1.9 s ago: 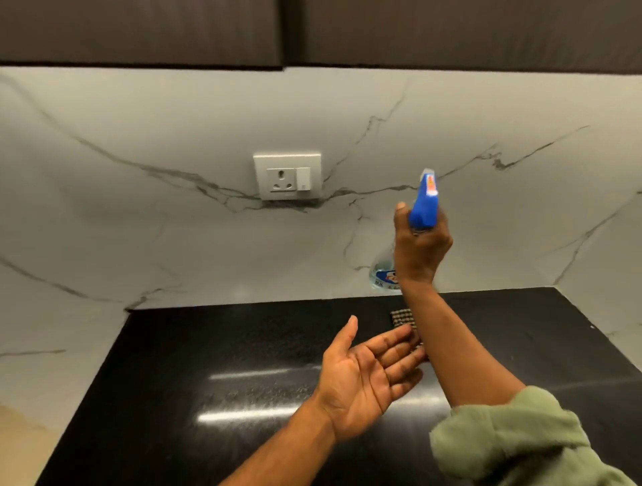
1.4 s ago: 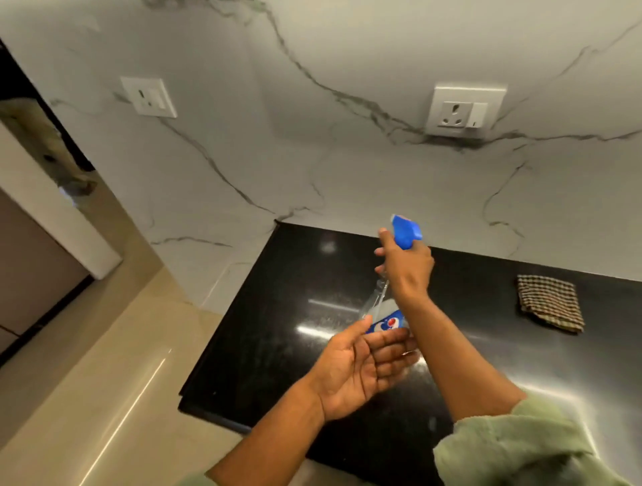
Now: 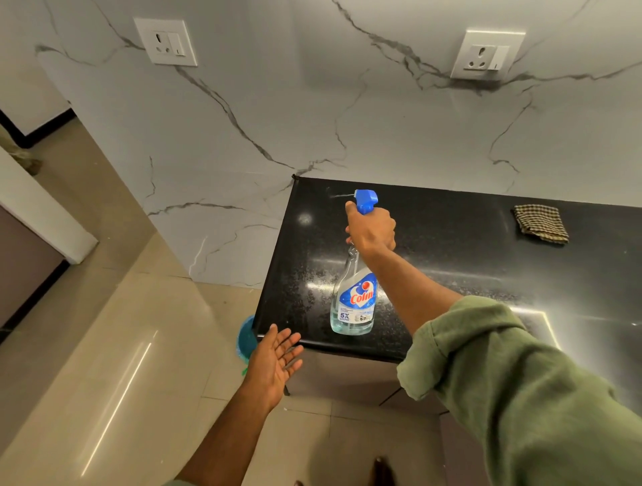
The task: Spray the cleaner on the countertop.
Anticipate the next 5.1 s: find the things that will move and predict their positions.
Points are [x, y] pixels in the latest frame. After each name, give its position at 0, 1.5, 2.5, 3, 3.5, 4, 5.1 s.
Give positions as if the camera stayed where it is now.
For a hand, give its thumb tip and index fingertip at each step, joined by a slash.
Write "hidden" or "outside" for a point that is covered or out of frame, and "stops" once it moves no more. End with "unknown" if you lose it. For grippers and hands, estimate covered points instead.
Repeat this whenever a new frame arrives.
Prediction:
spray bottle with blue nozzle: [357, 269] [445, 352] [477, 304] [500, 362] [499, 361] [530, 375] [558, 389]
left hand: [277, 328]/[294, 332] [282, 339]/[297, 338] [302, 338]/[316, 338] [316, 335]/[329, 336] [345, 333]/[358, 335] [366, 335]/[378, 339] [390, 338]/[403, 344]
right hand: [351, 202]/[356, 218] [398, 281]/[408, 291] [471, 226]/[472, 242] [432, 304]/[444, 306] [488, 276]/[489, 294] [538, 286]/[538, 310] [587, 306]/[588, 335]

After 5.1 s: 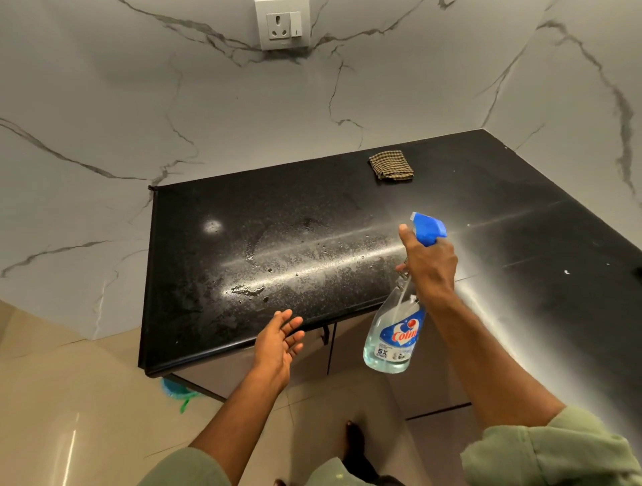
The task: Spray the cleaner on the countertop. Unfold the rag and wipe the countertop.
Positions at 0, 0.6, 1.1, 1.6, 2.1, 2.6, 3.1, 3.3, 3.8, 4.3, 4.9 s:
spray bottle with blue nozzle: [406, 299] [401, 367] [397, 363] [389, 282] [366, 223] [366, 158] [390, 120] [394, 99] [387, 102] [386, 112] [386, 115]
left hand: [280, 314]/[294, 314] [302, 335]/[315, 337] [291, 333]/[304, 334] [290, 314]/[304, 315] [374, 279]/[351, 232] [370, 187]/[361, 168] [374, 177]/[352, 149] [363, 178]/[341, 155] [360, 179]/[342, 158] [366, 183]/[349, 163] [369, 188]/[353, 168]
right hand: [407, 224]/[413, 247] [373, 286]/[385, 307] [351, 288]/[369, 306] [377, 212]/[389, 236] [351, 169]/[361, 190] [351, 151]/[360, 152] [384, 101]/[390, 112] [386, 84]/[393, 86] [381, 89]/[389, 88] [380, 100]/[388, 98] [376, 173]/[401, 164]

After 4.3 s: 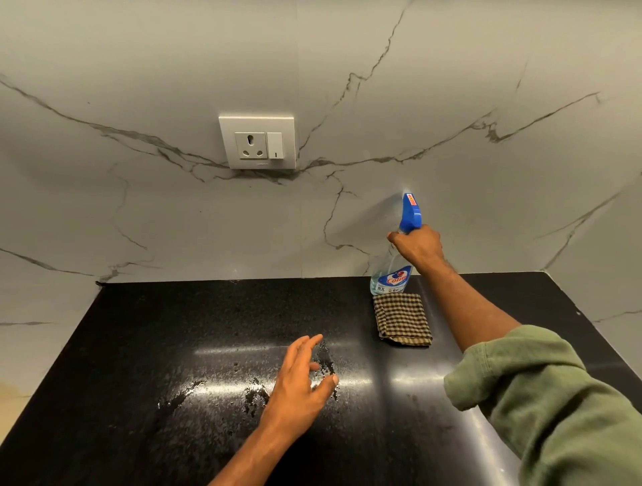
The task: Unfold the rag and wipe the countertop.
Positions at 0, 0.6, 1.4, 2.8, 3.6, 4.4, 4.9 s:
checkered rag: [402, 319] [397, 311] [221, 361] outside outside outside [20, 426]
left hand: [335, 375]/[320, 332] [339, 384]/[325, 340] [214, 349]/[230, 331] outside outside outside/[10, 424] outside
right hand: [392, 236]/[404, 233] [372, 326]/[414, 314] [237, 369]/[224, 402] outside outside/[23, 385] outside [122, 298]/[123, 321]

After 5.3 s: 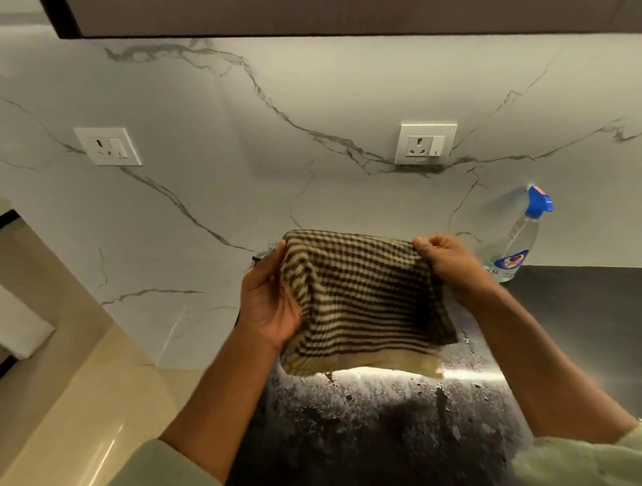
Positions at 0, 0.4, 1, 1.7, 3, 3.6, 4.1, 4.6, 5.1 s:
checkered rag: [363, 303] [331, 256] [345, 309] [353, 301] [356, 362] [341, 361] [319, 397] [281, 399] [274, 398]
left hand: [303, 251]/[321, 244] [349, 235]/[341, 224] [334, 247]/[330, 228] [303, 243]/[315, 229] [249, 448]/[264, 428] [287, 426]/[281, 390] [181, 454]/[178, 427] [203, 421]/[202, 394] [163, 457]/[165, 426]
right hand: [414, 240]/[412, 257] [341, 276]/[351, 268] [345, 278]/[347, 259] [401, 241]/[390, 247] [425, 434]/[432, 414] [308, 344]/[332, 318] [303, 401]/[314, 365] [221, 428]/[238, 385] [198, 414]/[232, 370]

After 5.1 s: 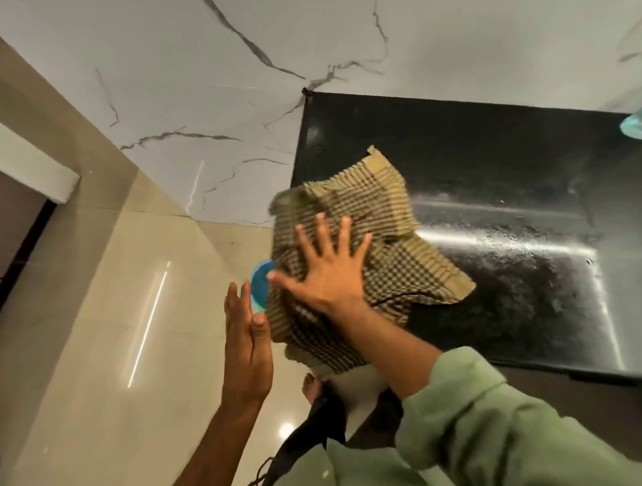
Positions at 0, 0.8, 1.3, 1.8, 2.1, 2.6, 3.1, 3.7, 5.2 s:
checkered rag: [356, 261] [491, 268] [537, 264] [501, 253] [508, 241] [523, 239] [503, 247] [491, 154] [393, 242]
left hand: [255, 313]/[243, 281] [378, 290]/[358, 251] [410, 284]/[389, 252] [513, 272]/[494, 236] [518, 227]/[492, 196] [541, 227]/[495, 209] [505, 267]/[480, 232] [465, 128]/[450, 106] [375, 234]/[355, 206]
right hand: [276, 272]/[302, 228] [434, 249]/[457, 220] [511, 219]/[533, 199] [521, 255]/[528, 222] [531, 192]/[549, 171] [545, 215]/[567, 189] [534, 259]/[558, 222] [509, 118]/[540, 112] [396, 240]/[403, 217]

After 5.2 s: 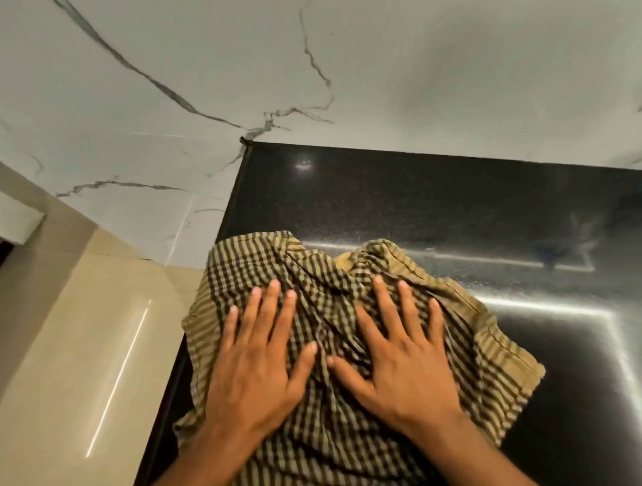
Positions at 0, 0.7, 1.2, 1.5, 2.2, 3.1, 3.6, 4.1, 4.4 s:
checkered rag: [336, 356] [460, 217] [522, 233] [558, 324] [381, 438] [325, 256] [346, 202] [520, 218] [531, 224]
left hand: [308, 345]/[288, 296] [464, 186]/[421, 159] [531, 221]/[493, 182] [569, 343]/[521, 282] [327, 432]/[309, 360] [288, 231]/[265, 196] [332, 172]/[297, 148] [519, 192]/[499, 163] [532, 206]/[510, 169]
right hand: [335, 358]/[355, 312] [493, 192]/[507, 166] [559, 223]/[579, 193] [602, 357]/[625, 308] [386, 468]/[445, 415] [313, 239]/[348, 204] [349, 184]/[359, 156] [533, 191]/[549, 171] [549, 203]/[571, 178]

